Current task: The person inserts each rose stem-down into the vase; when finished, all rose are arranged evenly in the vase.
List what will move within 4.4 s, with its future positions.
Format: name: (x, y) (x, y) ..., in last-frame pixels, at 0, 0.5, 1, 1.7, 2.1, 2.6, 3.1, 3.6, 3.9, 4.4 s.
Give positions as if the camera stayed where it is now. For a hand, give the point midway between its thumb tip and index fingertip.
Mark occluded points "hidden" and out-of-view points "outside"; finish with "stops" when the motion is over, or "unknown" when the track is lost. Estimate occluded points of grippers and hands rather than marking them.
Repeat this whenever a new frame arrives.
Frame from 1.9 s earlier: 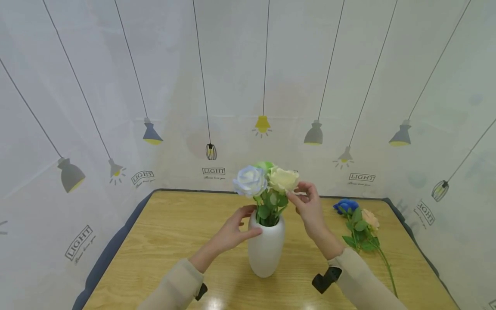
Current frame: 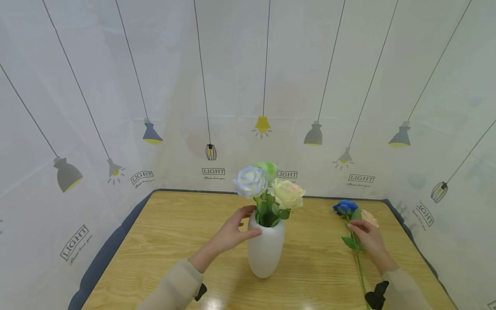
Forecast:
dark blue rose: (346, 208) (346, 208) (346, 208) (346, 208) (346, 209) (347, 209) (338, 195) (337, 170) (334, 159) (329, 150)
right hand: (345, 220) (354, 230) (354, 242) (353, 249) (352, 250) (351, 248) (345, 235) (340, 219) (337, 214) (333, 210)

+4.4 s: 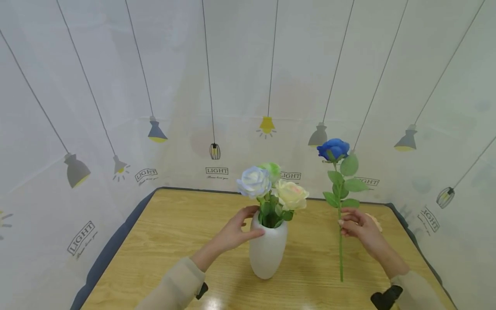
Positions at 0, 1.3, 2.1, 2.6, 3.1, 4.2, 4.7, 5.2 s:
dark blue rose: (334, 152) (334, 88) (298, 71) (270, 90) (240, 127) (230, 182) (240, 189) (240, 189)
right hand: (336, 212) (321, 180) (282, 168) (273, 178) (265, 200) (264, 222) (271, 213) (264, 208)

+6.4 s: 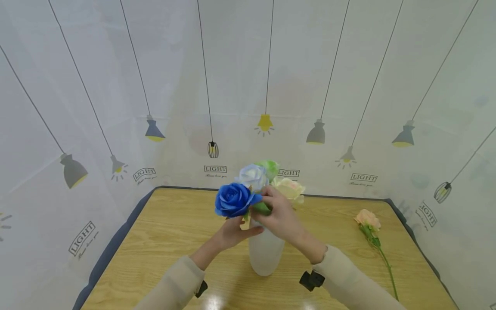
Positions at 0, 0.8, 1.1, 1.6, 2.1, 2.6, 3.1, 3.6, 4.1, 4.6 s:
right hand: (251, 206) (251, 206) (257, 206) (304, 187) (335, 199) (354, 216) (372, 225) (380, 236) unknown

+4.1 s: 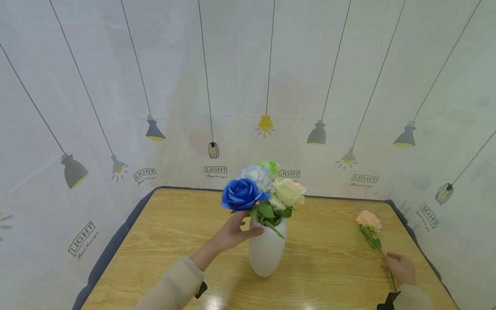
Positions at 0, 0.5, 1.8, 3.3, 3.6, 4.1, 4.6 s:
peach rose: (369, 222) (369, 223) (359, 190) (359, 124) (357, 114) (345, 105) (308, 131)

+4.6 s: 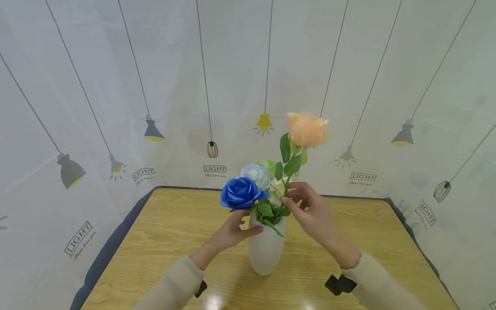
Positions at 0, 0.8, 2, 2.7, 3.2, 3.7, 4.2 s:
peach rose: (307, 131) (293, 139) (301, 152) (292, 158) (286, 158) (284, 158) (280, 163)
right hand: (285, 192) (282, 198) (280, 205) (274, 207) (280, 194) (276, 183) (276, 188)

